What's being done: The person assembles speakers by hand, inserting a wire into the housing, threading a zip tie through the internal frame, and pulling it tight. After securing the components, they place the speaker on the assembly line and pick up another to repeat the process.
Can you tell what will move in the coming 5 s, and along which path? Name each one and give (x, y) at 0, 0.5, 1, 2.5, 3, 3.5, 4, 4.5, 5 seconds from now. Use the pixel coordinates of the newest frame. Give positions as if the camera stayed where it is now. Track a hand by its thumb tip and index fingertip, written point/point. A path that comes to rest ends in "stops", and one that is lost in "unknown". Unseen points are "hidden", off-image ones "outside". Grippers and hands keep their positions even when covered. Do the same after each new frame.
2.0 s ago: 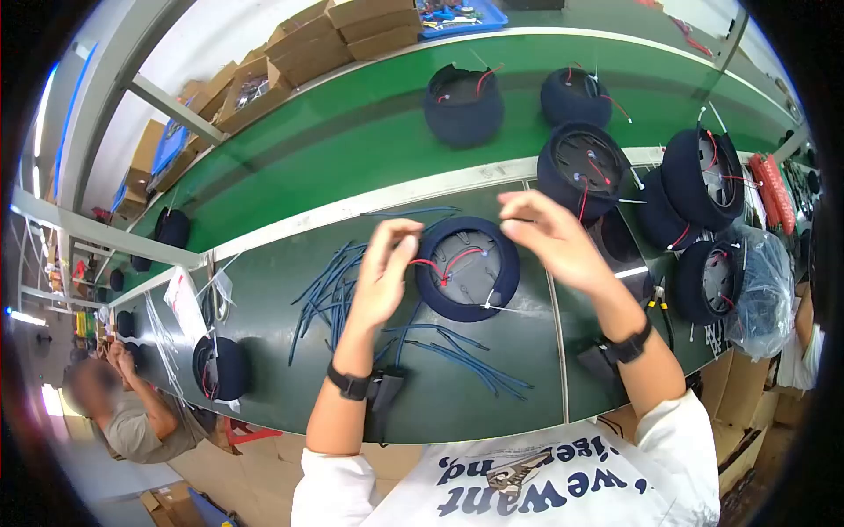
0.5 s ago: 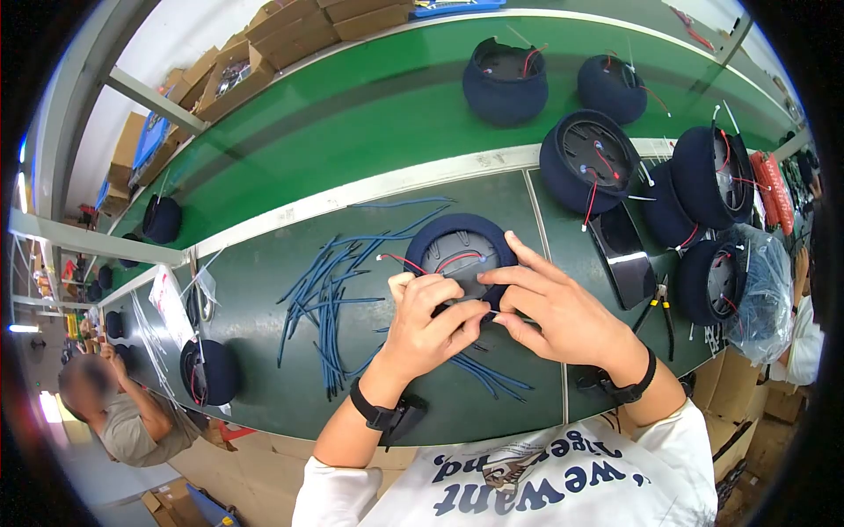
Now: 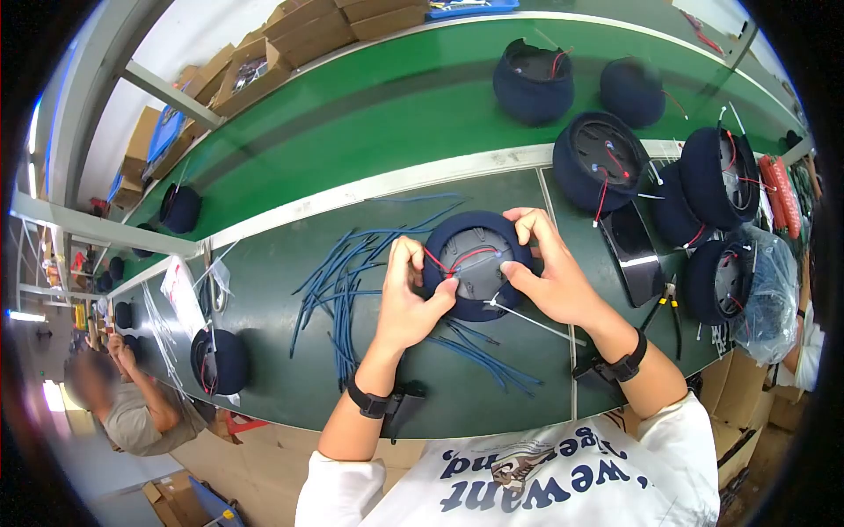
navy fabric-covered speaker housing: (476, 265) (475, 259) (475, 259) (475, 259) (475, 259) (475, 259) (536, 302) (540, 295) (541, 292)
short blue cord: hidden (439, 327) (561, 368) (600, 258) (591, 263) (640, 305) (598, 312) (587, 311) (576, 310)
left hand: (456, 284)/(423, 266) (405, 327)/(402, 318) (499, 353)/(496, 347) (532, 274)/(538, 252) (527, 275)/(530, 262) (477, 360)/(484, 252) (510, 355)/(554, 287) stops
right hand: (501, 267)/(522, 243) (563, 273)/(566, 274) (621, 294)/(574, 318) (575, 267)/(569, 249) (544, 289)/(547, 269) (567, 321)/(562, 308) (588, 351)/(586, 336) (565, 339)/(567, 331) (559, 334)/(560, 325)

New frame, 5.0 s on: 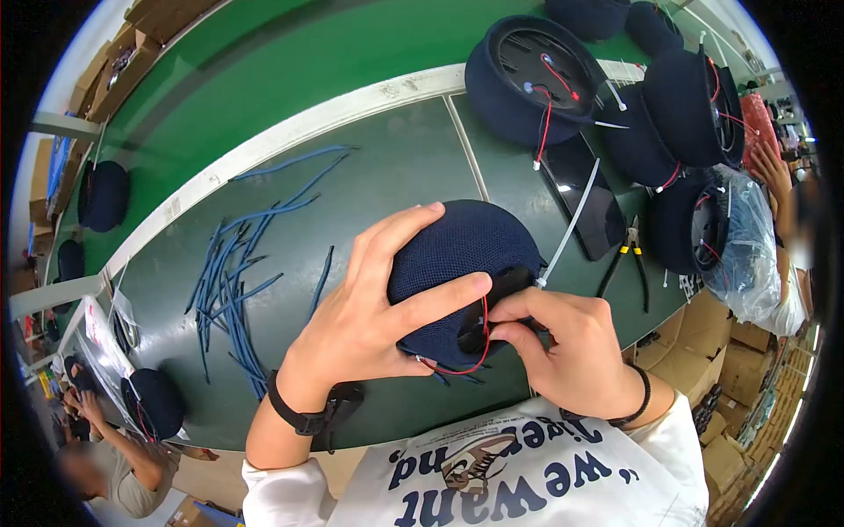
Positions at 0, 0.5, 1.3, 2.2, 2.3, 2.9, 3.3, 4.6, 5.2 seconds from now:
navy fabric-covered speaker housing: (466, 283) (454, 280) outside stops
navy fabric-covered speaker housing: (587, 14) (587, 14) (610, 7) (413, 294) (410, 273) (428, 244) (427, 248) (435, 249) (440, 272)
short blue cord: (525, 324) (545, 349) outside stops
left hand: (443, 351)/(492, 281) (427, 345)/(446, 247) (269, 103)/(194, 64) (341, 299)/(379, 235) (341, 302)/(375, 255) (456, 349)/(462, 349) (448, 342)/(453, 342) (481, 338)/(499, 328) (411, 396)/(345, 248)
right hand: (500, 327)/(500, 317) (566, 345)/(570, 310) (597, 21)/(611, 20) (493, 309)/(472, 300) (482, 275)/(466, 260) (525, 324)/(521, 314) (519, 328)/(523, 300) (506, 336)/(504, 322) (564, 300)/(552, 220)

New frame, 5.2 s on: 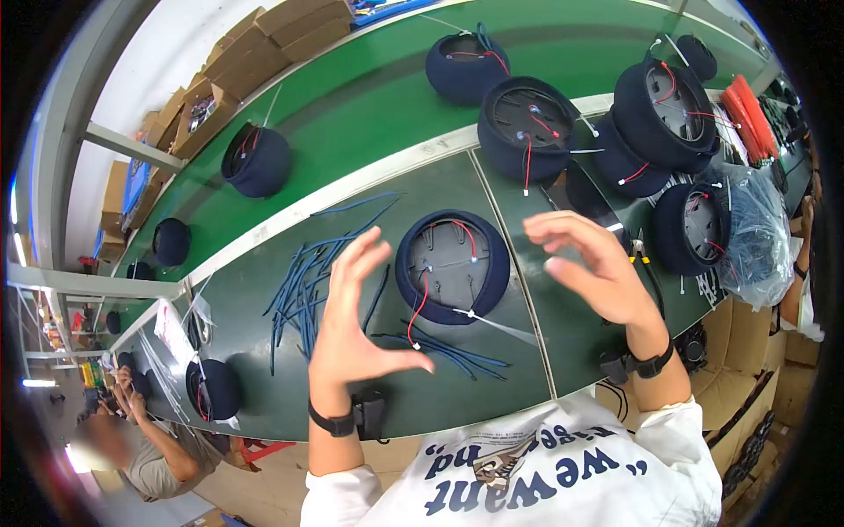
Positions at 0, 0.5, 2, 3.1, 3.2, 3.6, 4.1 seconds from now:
left hand: (434, 365)/(390, 247) (457, 333)/(424, 215) (422, 236)/(417, 211) (449, 326)/(458, 308) (449, 317)/(460, 304) (364, 280)/(350, 260) (362, 301)/(357, 295)
right hand: (545, 285)/(532, 228) (484, 333)/(466, 205) (454, 223)/(462, 215) (488, 340)/(504, 325) (491, 337)/(510, 330) (550, 306)/(544, 267) (504, 388)/(497, 387)

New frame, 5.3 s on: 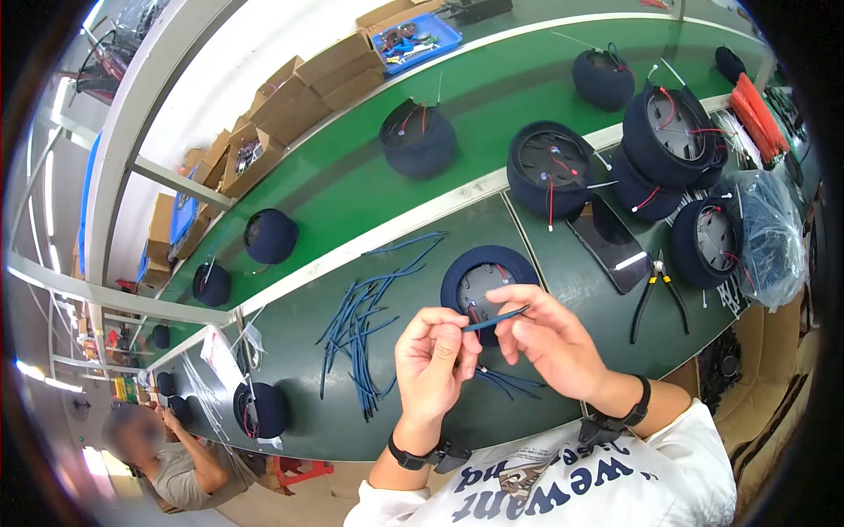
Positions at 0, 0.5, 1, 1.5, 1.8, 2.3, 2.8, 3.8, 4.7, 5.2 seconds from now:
navy fabric-covered speaker housing: (489, 291) (489, 291) (489, 291) (489, 291) (489, 291) (503, 298) (504, 292) (485, 286) (487, 262) (483, 265)
short blue cord: (493, 320) (496, 327) (486, 317) (498, 309) (518, 322) (537, 305) (520, 320) (528, 328) (506, 318) (504, 311)
left hand: (448, 321)/(461, 320) (466, 331)/(478, 320) (479, 318)/(477, 307) (488, 302)/(489, 305) (482, 307)/(476, 300) (497, 355)/(489, 274) (510, 328)/(484, 314) (481, 332)/(418, 314) (486, 308)/(469, 318) (493, 311)/(461, 319)
right hand: (515, 325)/(492, 306) (533, 303)/(519, 278) (501, 323)/(495, 311) (505, 310)/(496, 304) (511, 305)/(500, 301) (532, 315)/(525, 305) (530, 337)/(528, 322) (508, 329)/(505, 322) (504, 339)/(497, 322) (506, 345)/(494, 325)

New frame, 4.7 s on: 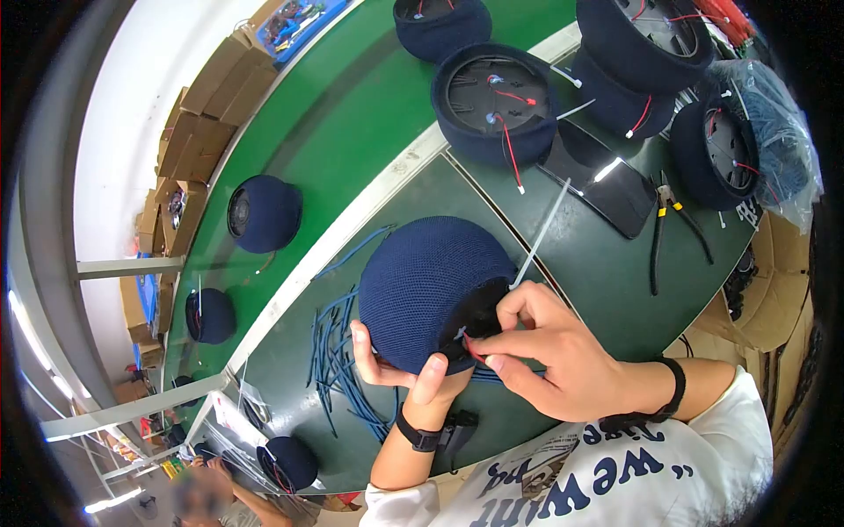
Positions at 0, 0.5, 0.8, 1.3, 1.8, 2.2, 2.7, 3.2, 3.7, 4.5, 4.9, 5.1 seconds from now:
navy fabric-covered speaker housing: (438, 295) (430, 311) (337, 236) (399, 37) stops
navy fabric-covered speaker housing: (442, 24) (442, 24) (442, 24) outside (444, 318) (400, 307) (408, 288) (423, 276) (427, 272) (435, 271) stops
navy fabric-covered speaker housing: (264, 213) (264, 213) (264, 213) (264, 213) (264, 213) (264, 213) (264, 213) (264, 213) (264, 213) (264, 213) (264, 213) (339, 99)
left hand: (464, 319)/(443, 360) (476, 316)/(431, 368) (414, 250)/(289, 236) (364, 198)/(275, 171) (467, 360)/(406, 302) (443, 365)/(435, 342) (474, 314)/(478, 300) (468, 331)/(463, 326) (478, 339)/(470, 332) (474, 326)/(457, 316) (363, 162)/(299, 114) (387, 122)/(325, 78)
right hand: (496, 366)/(482, 347) (501, 369)/(480, 352) (530, 139)/(503, 63) (467, 23)/outside (472, 370)/(472, 361) (558, 240)/(555, 235) (506, 293)/(493, 273) (518, 299)/(511, 283) (515, 300)/(506, 286) (562, 325)/(558, 304) (516, 260)/(506, 237) (519, 274)/(491, 218)

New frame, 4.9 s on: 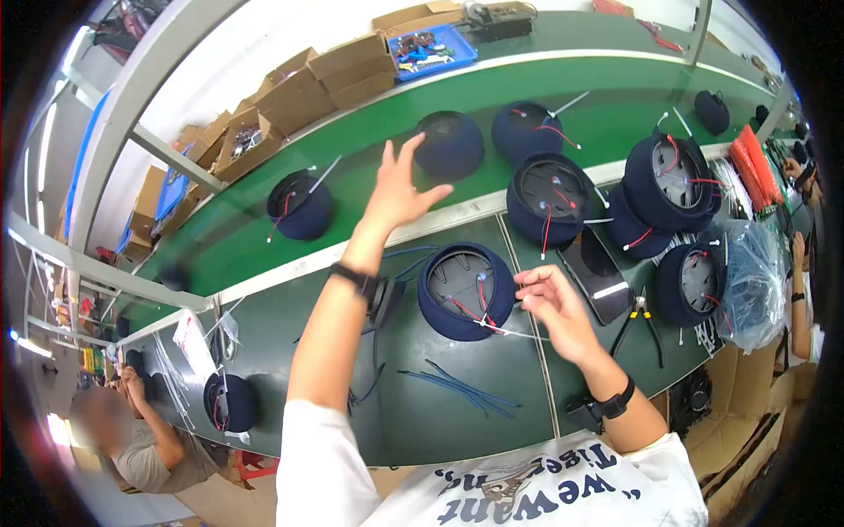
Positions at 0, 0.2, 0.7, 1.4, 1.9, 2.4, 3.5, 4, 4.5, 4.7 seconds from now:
navy fabric-covered speaker housing: (448, 145) (455, 141) (243, 342) (249, 329) stops
left hand: (446, 192)/(421, 134) (471, 174)/(445, 119) (263, 372)/(267, 312) (459, 346)/(417, 238) (480, 347)/(451, 248) (485, 348)/(459, 255) (490, 352)/(498, 339) (469, 367)/(452, 255) (482, 349)/(445, 251) (474, 363)/(446, 253)
right hand: (525, 299)/(524, 282) (521, 310)/(518, 266) (529, 306)/(529, 264) (526, 321)/(514, 259) (501, 343)/(493, 237) (502, 354)/(497, 257) (509, 373)/(519, 358) (519, 338)/(516, 265) (492, 346)/(503, 249) (501, 354)/(508, 251)

